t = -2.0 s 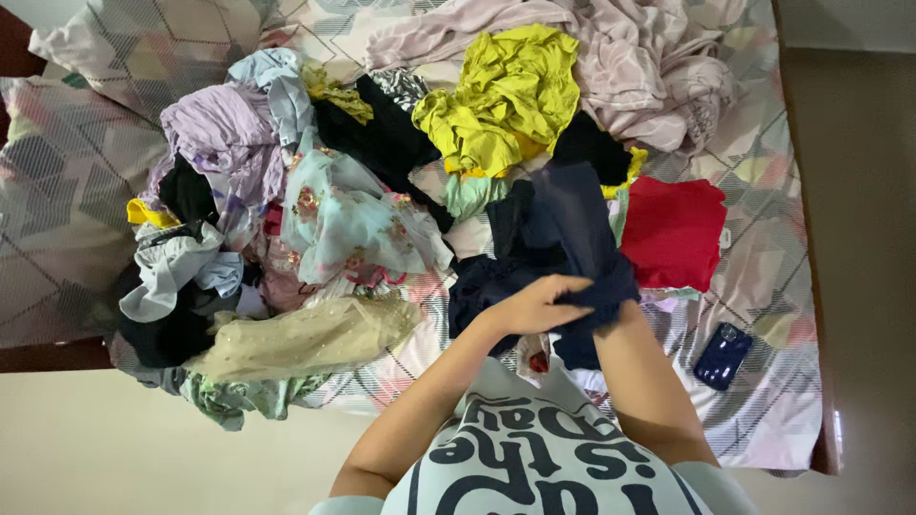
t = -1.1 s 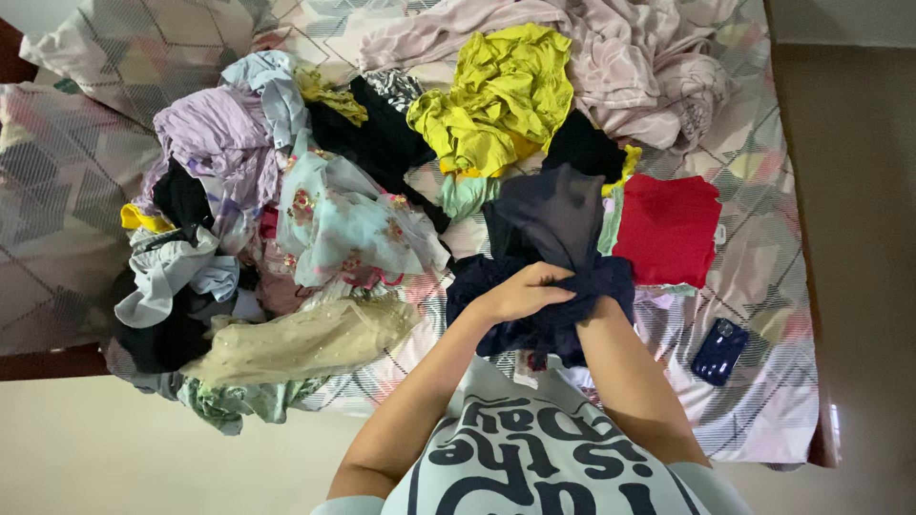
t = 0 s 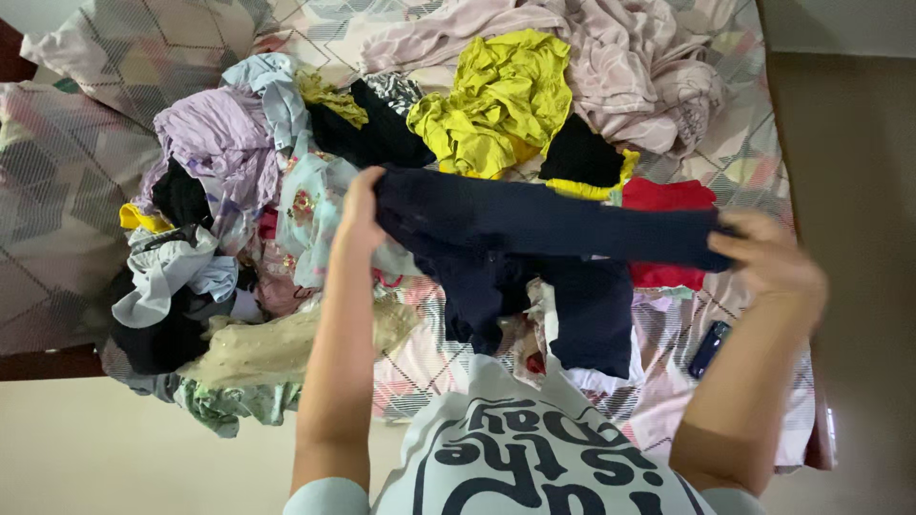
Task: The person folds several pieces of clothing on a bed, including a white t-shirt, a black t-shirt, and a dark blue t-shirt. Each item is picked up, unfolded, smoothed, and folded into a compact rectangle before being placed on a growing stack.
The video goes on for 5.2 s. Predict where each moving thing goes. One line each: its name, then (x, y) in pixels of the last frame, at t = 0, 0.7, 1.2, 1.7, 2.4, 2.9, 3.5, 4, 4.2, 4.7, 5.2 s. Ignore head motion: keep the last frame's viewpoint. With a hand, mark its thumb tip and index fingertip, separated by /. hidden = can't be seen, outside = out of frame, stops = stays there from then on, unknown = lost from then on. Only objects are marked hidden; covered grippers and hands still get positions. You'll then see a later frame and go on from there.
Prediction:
dark navy blue garment: (479, 236) (499, 259) (517, 244) (499, 267) (510, 257) (549, 265) (550, 301) (538, 248) (542, 250) (565, 275) (505, 253)
left hand: (382, 170)/(398, 175) (508, 249)/(509, 189) (471, 216)/(480, 215) (528, 242)/(531, 210) (510, 203)/(512, 208) (568, 259)/(566, 254) (554, 283)/(557, 270) (519, 255)/(495, 228) (521, 265)/(512, 231) (537, 307)/(548, 272) (473, 218)/(456, 190)
right hand: (709, 245)/(701, 222) (533, 222)/(528, 191) (560, 199)/(559, 194) (550, 222)/(544, 205) (559, 214)/(576, 194) (554, 228)/(569, 211) (523, 271)/(521, 257) (537, 233)/(537, 206) (548, 239)/(551, 212) (553, 258)/(561, 225) (489, 249)/(485, 234)

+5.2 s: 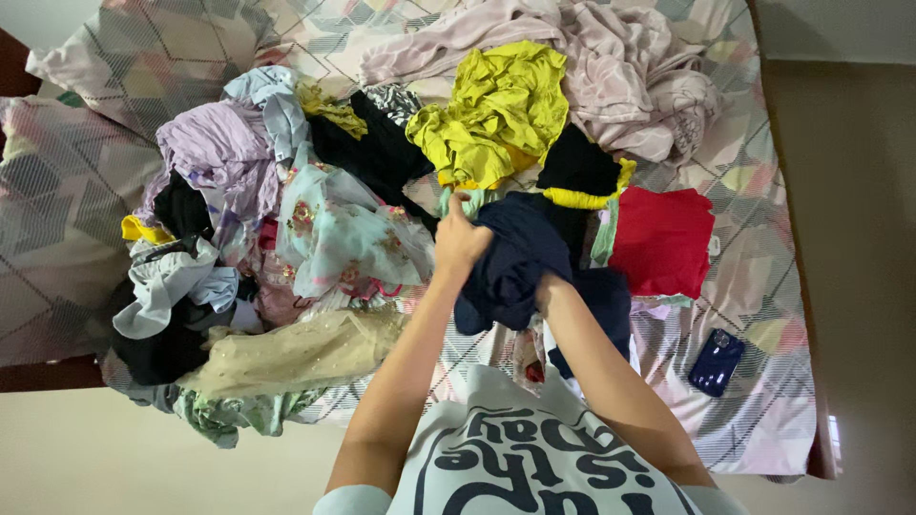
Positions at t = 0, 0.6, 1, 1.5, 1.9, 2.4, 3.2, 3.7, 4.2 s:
dark navy blue garment: (512, 260) (510, 255) (530, 236) (508, 214) (498, 201) (482, 247) (469, 224) (449, 255) (459, 260)
left hand: (482, 225)/(464, 198) (407, 212)/(409, 217) (392, 191)/(401, 193) (502, 175)/(485, 140) (510, 181)/(477, 166) (481, 244)/(495, 228) (456, 234)/(470, 216) (439, 220)/(456, 193) (448, 230)/(484, 209)
right hand: (496, 257)/(492, 242) (587, 229)/(582, 202) (689, 202)/(674, 195) (545, 259)/(530, 260) (452, 290)/(456, 283) (497, 223)/(471, 224) (474, 238)/(489, 222) (461, 294)/(484, 254) (474, 225)/(480, 174)

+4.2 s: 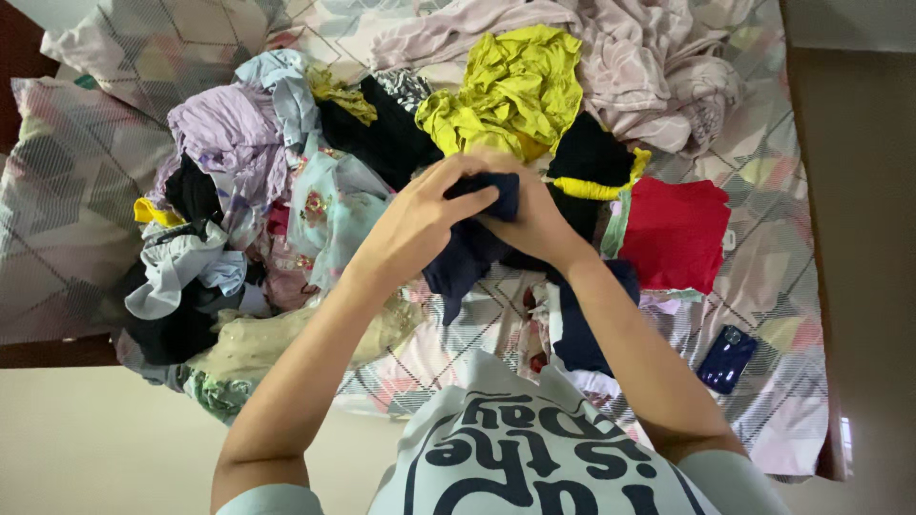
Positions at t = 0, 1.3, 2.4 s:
dark navy blue garment: (465, 246) (453, 215) (486, 242)
left hand: (453, 216)/(491, 194) (449, 134)/(458, 148) (374, 153)/(382, 130)
right hand: (481, 212)/(486, 159) (539, 174)/(537, 161) (701, 139)/(694, 170)

